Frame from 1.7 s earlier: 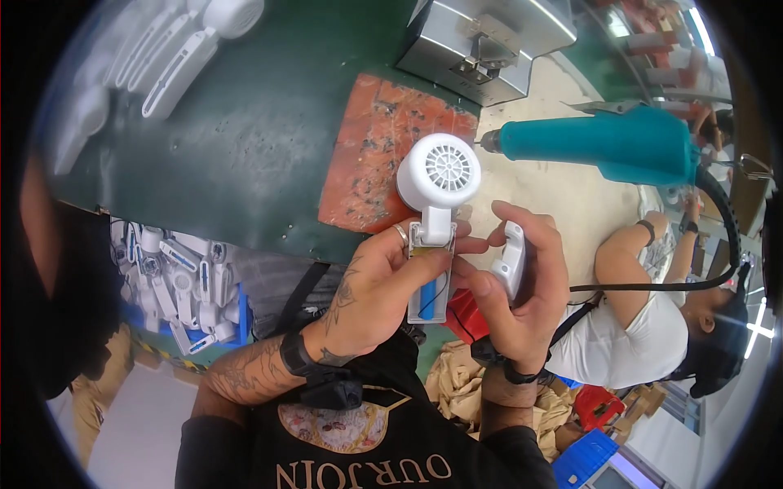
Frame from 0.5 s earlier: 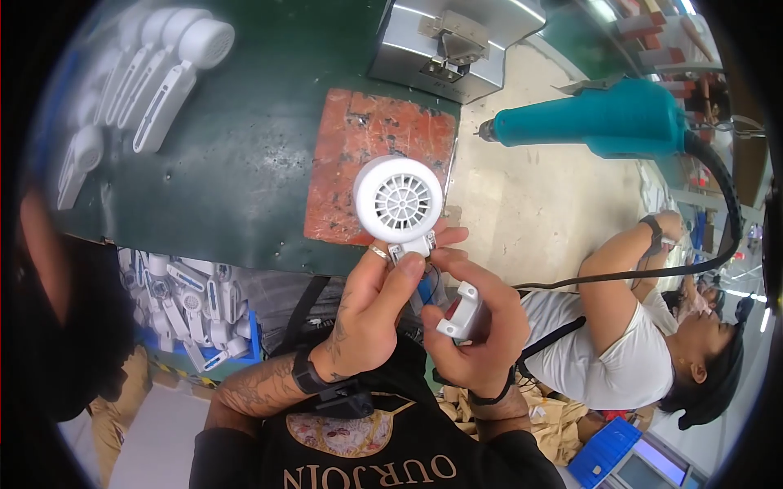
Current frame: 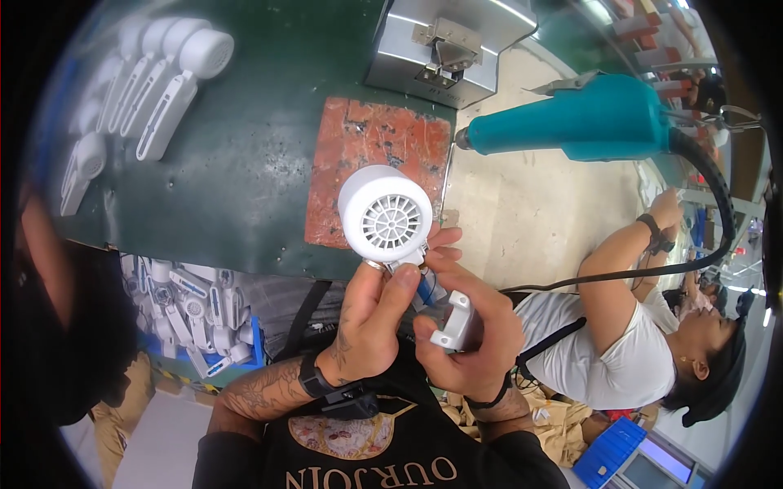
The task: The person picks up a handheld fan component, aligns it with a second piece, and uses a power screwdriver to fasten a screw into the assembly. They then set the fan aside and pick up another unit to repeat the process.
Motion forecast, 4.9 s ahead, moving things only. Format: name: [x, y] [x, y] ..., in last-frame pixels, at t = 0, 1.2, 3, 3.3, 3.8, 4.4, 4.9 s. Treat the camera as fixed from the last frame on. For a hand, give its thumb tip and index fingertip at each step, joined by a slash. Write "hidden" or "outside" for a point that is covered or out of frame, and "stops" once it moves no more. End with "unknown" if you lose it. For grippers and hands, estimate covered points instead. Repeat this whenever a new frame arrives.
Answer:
white handheld fan: [398, 244] [408, 237] [373, 156] [442, 182] [452, 191] [436, 189] [432, 194]
white fan handle cover: [454, 323] [433, 280] hidden hidden hidden hidden hidden
teal power screwdriver: [573, 123] [573, 123] [573, 123] [599, 178] [632, 228] [618, 193] [616, 198]
left hand: [407, 265]/[430, 223] [367, 234]/[440, 219] [375, 202]/[362, 166] [415, 207]/[423, 165] [423, 210]/[435, 174] [427, 210]/[425, 174] [422, 214]/[428, 176]
right hand: [424, 318]/[449, 274] [408, 286]/[450, 240] [558, 171]/[596, 129] [582, 163]/[565, 126] [675, 299]/[583, 155] [657, 269]/[536, 112] [640, 258]/[519, 100]

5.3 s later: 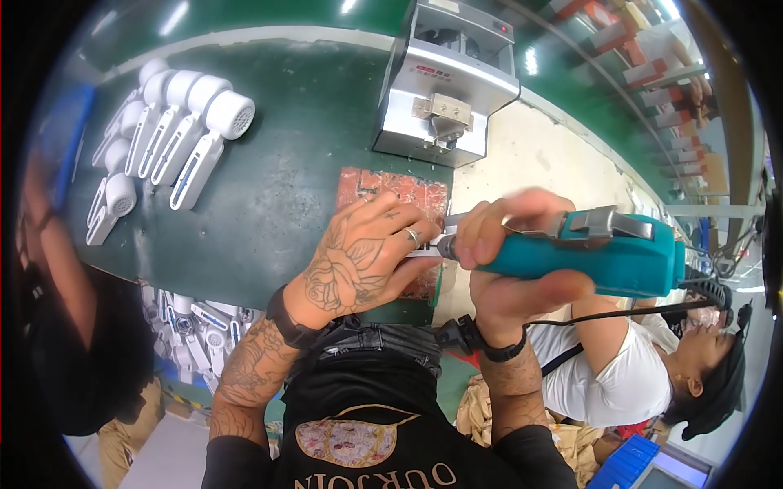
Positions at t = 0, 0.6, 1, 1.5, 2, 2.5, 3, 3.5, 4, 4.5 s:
white handheld fan: [432, 248] [434, 235] [440, 229] [443, 233] [445, 233] [436, 230] [444, 227] [439, 230] [454, 254] [245, 145]
teal power screwdriver: [570, 251] [565, 86] [536, 93] [572, 195] [564, 183] [553, 82] [589, 229] [566, 232] [585, 296] [569, 381]
left hand: [429, 261]/[434, 230] [427, 251]/[431, 209] [428, 246]/[433, 203] [428, 248]/[436, 201] [428, 247]/[431, 205] [419, 238]/[432, 205] [423, 239]/[433, 201] [423, 242]/[434, 203] [417, 275]/[437, 249] [224, 197]/[242, 153]
right hand: [596, 308]/[502, 189] [552, 63]/[498, 58] [514, 79]/[472, 86] [555, 206]/[500, 162] [529, 181]/[494, 178] [523, 57]/[491, 65] [584, 233]/[519, 180] [539, 241]/[502, 216] [601, 305]/[554, 257] [567, 399]/[544, 334]

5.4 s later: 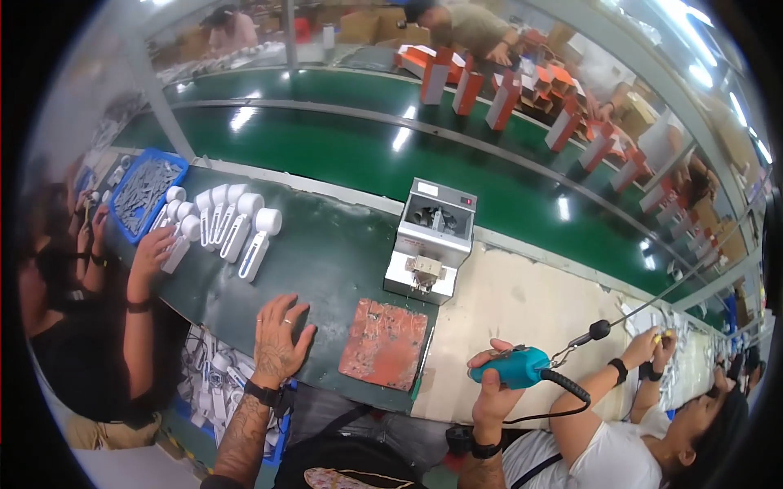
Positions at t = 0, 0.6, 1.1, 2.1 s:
teal power screwdriver: [511, 368] [490, 360] [509, 318] [503, 306]
right hand: [488, 373]/[498, 342] [465, 360]/[477, 335] [490, 308]/[506, 290] [473, 300]/[490, 284]

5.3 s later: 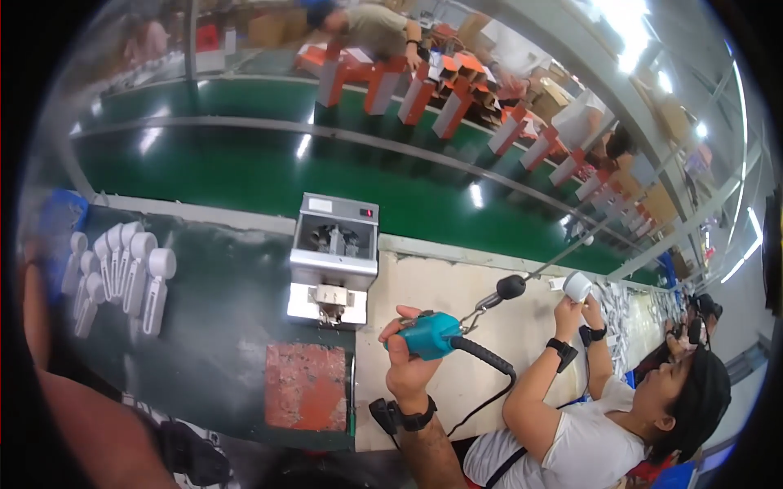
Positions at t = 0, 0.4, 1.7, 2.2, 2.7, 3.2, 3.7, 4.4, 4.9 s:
teal power screwdriver: [425, 336] [443, 334] [458, 323] [451, 311] [398, 386] stops
right hand: [393, 339]/[407, 311] [382, 337]/[401, 310] [410, 349]/[424, 316] [400, 337]/[415, 301] [420, 350]/[415, 302] [414, 289]/[398, 295] [405, 283]/[394, 288] [408, 281]/[398, 294] [409, 293]/[399, 312]

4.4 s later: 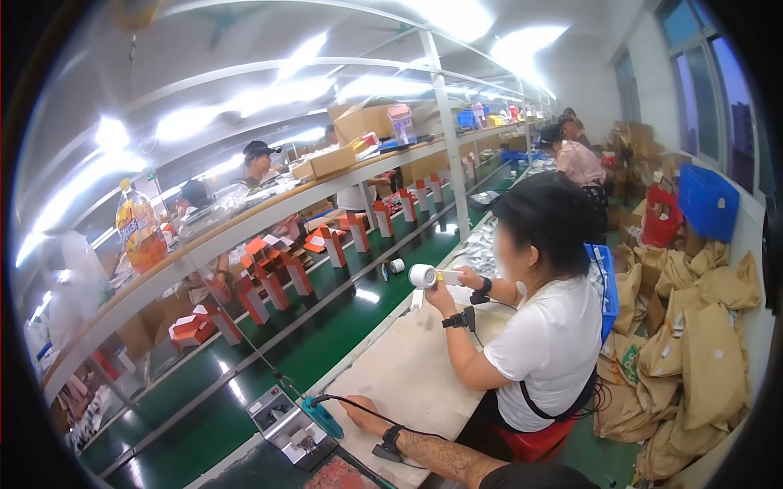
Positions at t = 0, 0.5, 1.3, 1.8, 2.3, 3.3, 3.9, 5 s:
teal power screwdriver: [322, 418] [322, 418] [322, 418] [322, 418] [318, 439] [414, 388] [395, 397] [283, 414]
white handheld fan: hidden [394, 364] [394, 364] [394, 364] [394, 364] [384, 361] [379, 420] [358, 466]
left hand: outside outside outside outside outside [392, 368]/[374, 366] [372, 430]/[366, 428] [357, 475]/[339, 462]
right hand: [339, 399]/[347, 409] [345, 402]/[356, 416] [350, 397]/[359, 411] [349, 399]/[359, 412] [338, 419]/[313, 443] [404, 396]/[407, 381] [391, 406]/[391, 397] [279, 420]/[284, 424]

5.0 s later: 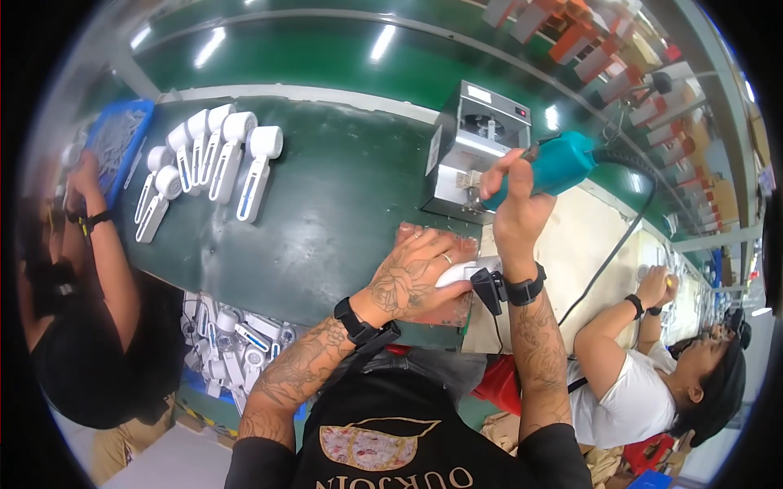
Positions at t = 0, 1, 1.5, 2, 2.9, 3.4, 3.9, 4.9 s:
teal power screwdriver: [547, 170] [553, 242] [563, 182] [575, 242] [555, 272] [558, 267] [597, 216] [577, 235]
white handheld fan: [467, 270] [470, 273] [470, 271] [474, 275] [470, 274] [471, 281] [400, 234] [306, 170]
left hand: [467, 287]/[470, 253] [465, 286]/[469, 252] [462, 281]/[465, 254] [461, 279]/[467, 251] [461, 280]/[467, 253] [460, 289]/[471, 261] [392, 254]/[401, 253] [307, 196]/[283, 190]
right hand: [524, 161]/[507, 164] [528, 242]/[511, 237] [547, 172]/[522, 163] [558, 228]/[531, 213] [537, 279]/[517, 256] [548, 274]/[523, 255] [592, 201]/[583, 196] [566, 231]/[558, 210]

